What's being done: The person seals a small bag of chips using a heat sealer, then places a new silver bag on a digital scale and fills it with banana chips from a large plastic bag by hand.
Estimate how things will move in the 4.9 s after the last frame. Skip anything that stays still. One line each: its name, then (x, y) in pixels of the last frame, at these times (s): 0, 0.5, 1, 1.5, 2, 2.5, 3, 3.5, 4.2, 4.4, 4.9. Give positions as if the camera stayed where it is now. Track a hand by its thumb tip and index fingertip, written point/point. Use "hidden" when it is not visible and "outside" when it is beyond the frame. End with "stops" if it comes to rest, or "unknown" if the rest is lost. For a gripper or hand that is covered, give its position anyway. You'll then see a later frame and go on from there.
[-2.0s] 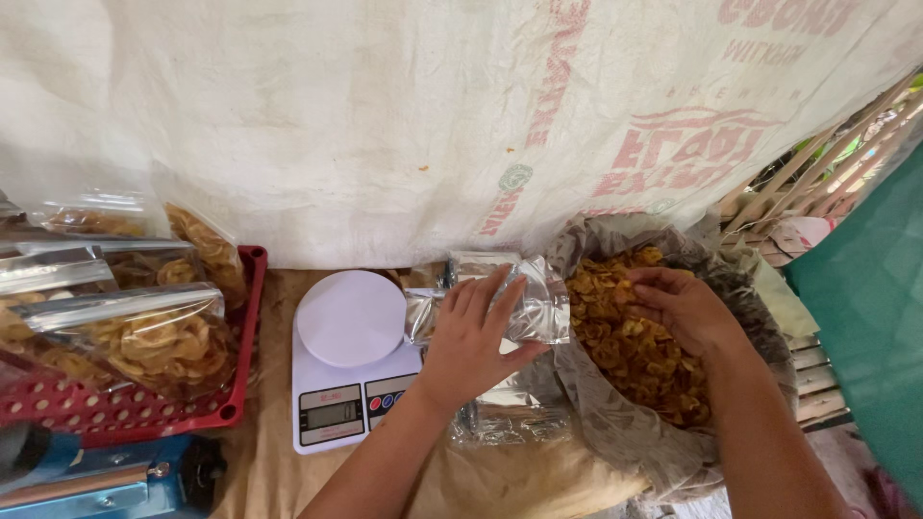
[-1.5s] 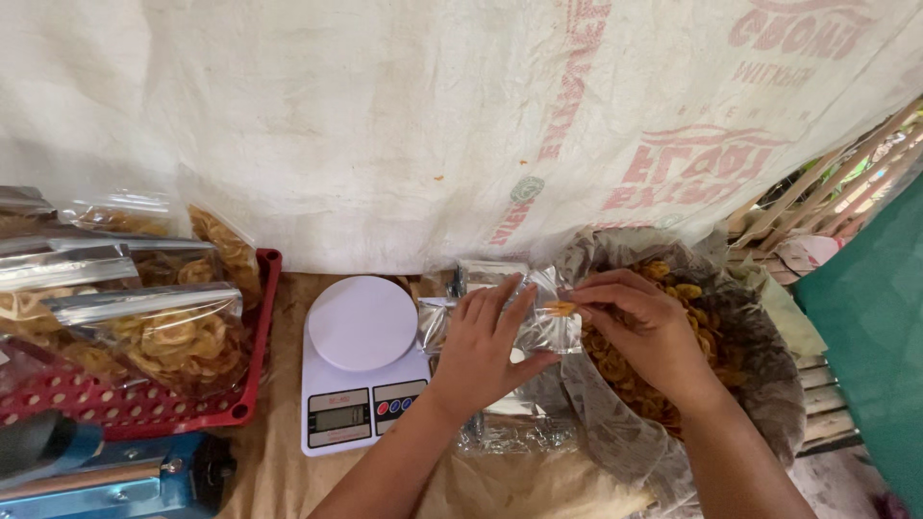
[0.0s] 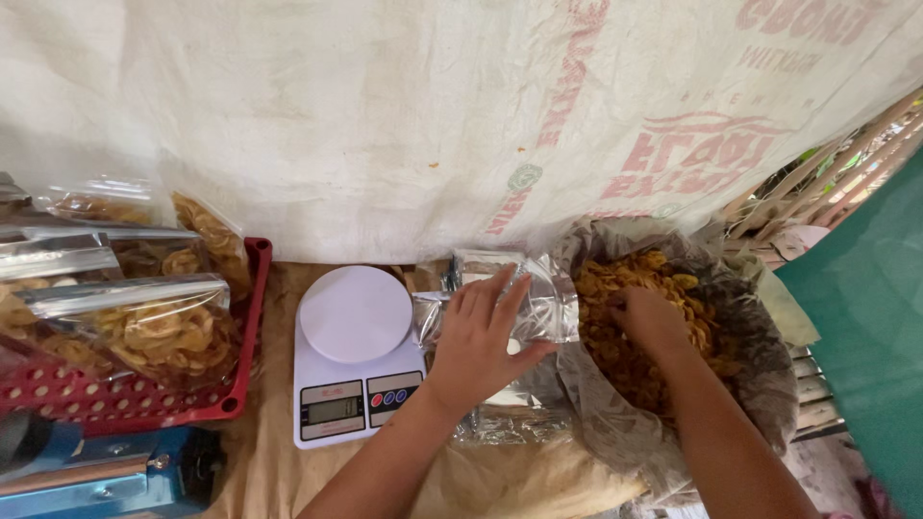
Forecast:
banana chip: hidden hidden hidden hidden hidden hidden hidden hidden (598, 289) (551, 318) hidden
right hand: (608, 314)/(613, 307) (628, 285)/(629, 281) (594, 286)/(590, 271) (617, 317)/(622, 305) (618, 301)/(619, 290) (629, 301)/(631, 279) (643, 281)/(638, 271) (645, 297)/(644, 287) (613, 288)/(608, 278) (593, 291)/(585, 277) (627, 327)/(625, 315)

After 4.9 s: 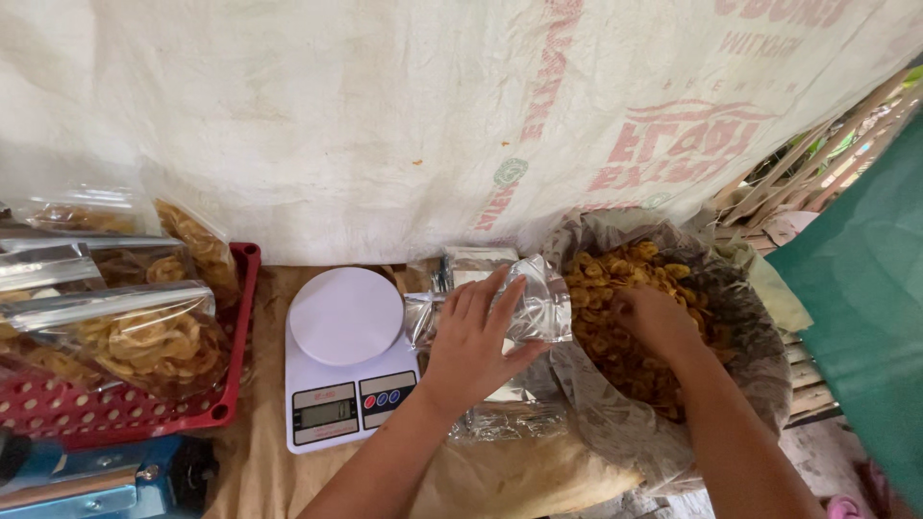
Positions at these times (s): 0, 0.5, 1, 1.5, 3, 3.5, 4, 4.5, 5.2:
banana chip: hidden hidden hidden hidden (608, 268) (594, 280) hidden hidden hidden
left hand: (543, 344)/(517, 280) (547, 345)/(523, 281) (542, 344)/(517, 280) (543, 344)/(516, 279) (549, 347)/(520, 280) (549, 345)/(522, 281) (540, 334)/(489, 263) (533, 336)/(494, 268) (541, 340)/(503, 272)
right hand: (620, 321)/(618, 309) (594, 288)/(588, 268) (588, 301)/(587, 287) (589, 289)/(587, 272) (617, 271)/(620, 259) (616, 281)/(609, 266) (593, 272)/(592, 259) (615, 323)/(608, 301) (603, 290)/(602, 278)

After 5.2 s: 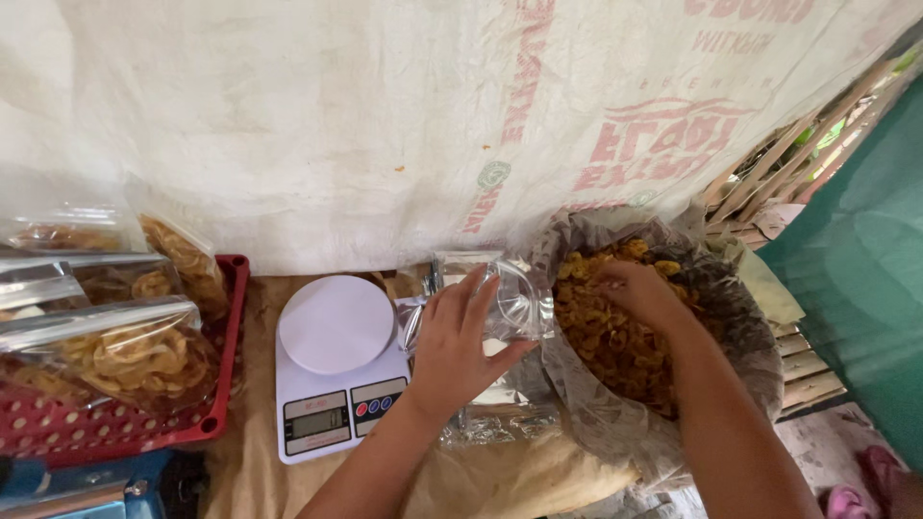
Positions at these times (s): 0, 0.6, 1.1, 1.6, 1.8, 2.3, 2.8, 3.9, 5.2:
left hand: (531, 343)/(491, 276) (532, 343)/(495, 280) (534, 345)/(495, 281) (532, 345)/(493, 279) (531, 345)/(496, 279) (537, 348)/(513, 284) (531, 347)/(488, 279) stops
right hand: (596, 291)/(594, 280) (621, 269)/(616, 266) (632, 275)/(629, 268) (629, 278)/(621, 275) (608, 299)/(608, 289) (574, 296)/(569, 286) (595, 250)/(584, 238) (579, 281)/(587, 256) (626, 254)/(620, 248)

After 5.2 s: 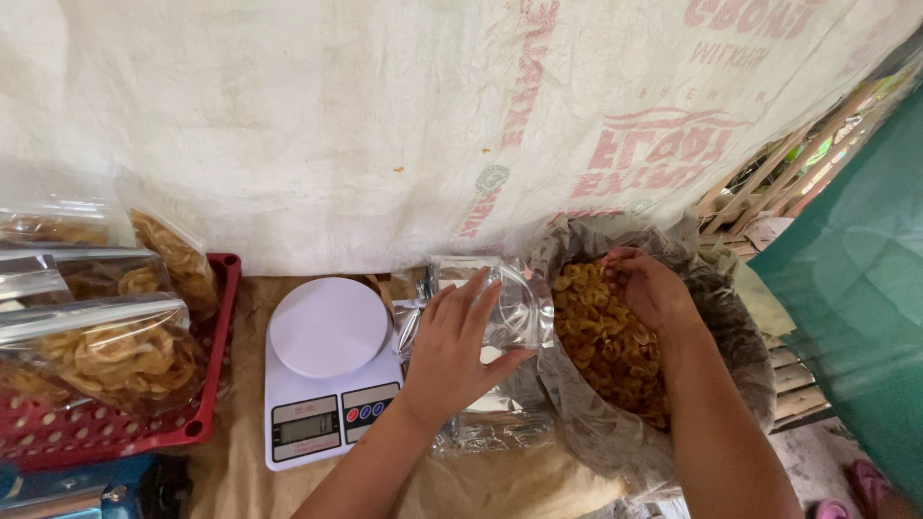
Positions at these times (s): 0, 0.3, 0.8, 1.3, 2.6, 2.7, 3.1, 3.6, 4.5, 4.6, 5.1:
silver foil pouch: (492, 311) (494, 309) (496, 315) (494, 297) (511, 270) (509, 266) (517, 259) stops
left hand: (530, 353)/(494, 283) (531, 349)/(497, 281) (535, 354)/(501, 284) (530, 337)/(482, 265) (548, 304)/(502, 232) (543, 303)/(496, 228) (546, 299)/(497, 220) (555, 311)/(505, 226) stops
right hand: (626, 262)/(619, 257) (627, 274)/(619, 257) (612, 248)/(599, 233) (550, 271)/(540, 242) (624, 254)/(621, 243) (651, 293)/(673, 284) (639, 378)/(685, 331) (615, 307)/(624, 279) (622, 398)/(639, 352) (624, 382)/(634, 341) (649, 288)/(653, 271)

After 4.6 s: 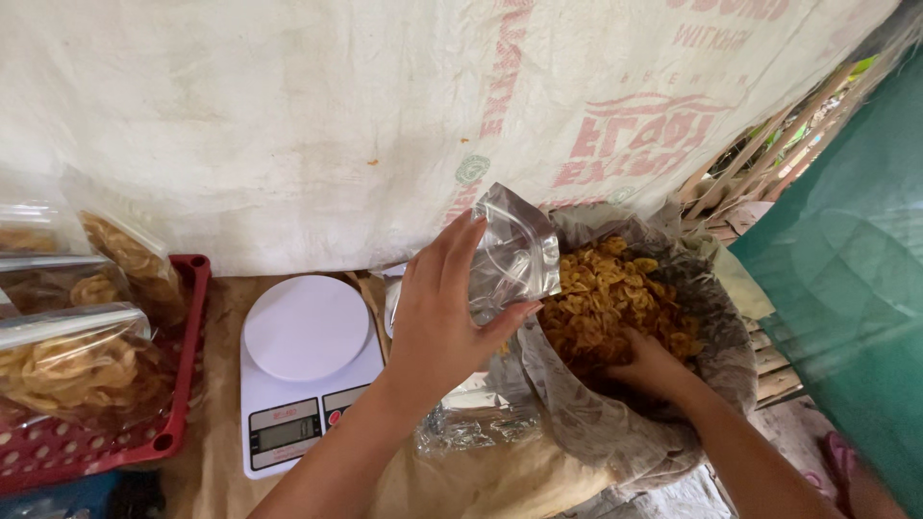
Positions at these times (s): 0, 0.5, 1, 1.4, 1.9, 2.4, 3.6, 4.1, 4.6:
banana chip: hidden hidden hidden hidden (647, 296) (641, 292) (635, 309) (632, 314) (616, 316)
right hand: (610, 371)/(619, 330) (631, 277)/(634, 260) (604, 342)/(601, 328) (624, 323)/(620, 320) (654, 296)/(650, 283) (659, 297)/(655, 283) (649, 313)/(623, 291) (649, 306)/(624, 302) (624, 307)/(617, 294)

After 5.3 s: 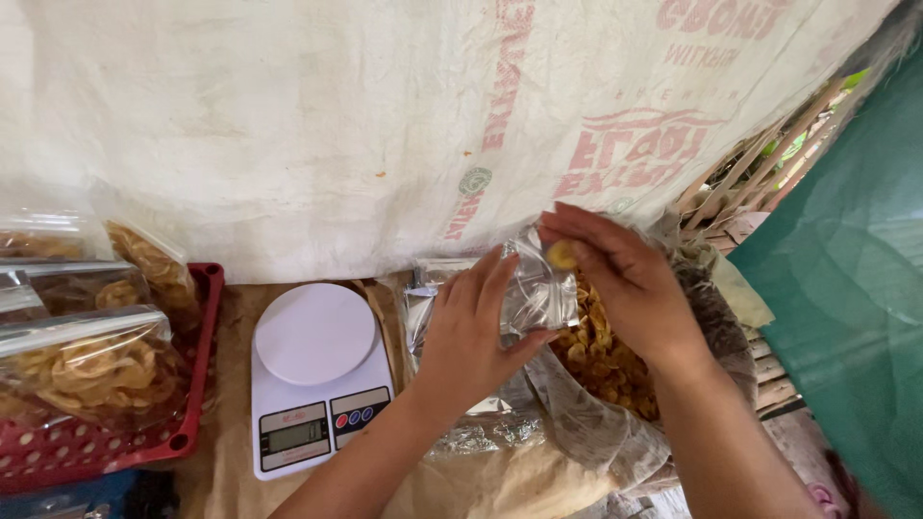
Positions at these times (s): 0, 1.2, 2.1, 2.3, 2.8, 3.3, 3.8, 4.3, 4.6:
silver foil pouch: (513, 293) (511, 293) (504, 289) (504, 289) (521, 305) (517, 300) (521, 311) (519, 299) (525, 313)
left hand: (551, 336)/(507, 256) (538, 336)/(507, 251) (532, 333)/(497, 242) (532, 332)/(497, 246) (550, 349)/(523, 262) (541, 341)/(514, 254) (548, 349)/(523, 263) (546, 341)/(516, 254) (556, 356)/(532, 270)
right hand: (581, 245)/(562, 213) (596, 358)/(597, 343) (574, 345)/(569, 328) (577, 349)/(573, 337) (582, 281)/(576, 263) (594, 353)/(596, 339) (610, 289)/(610, 273) (596, 351)/(604, 334) (603, 322)/(605, 314)

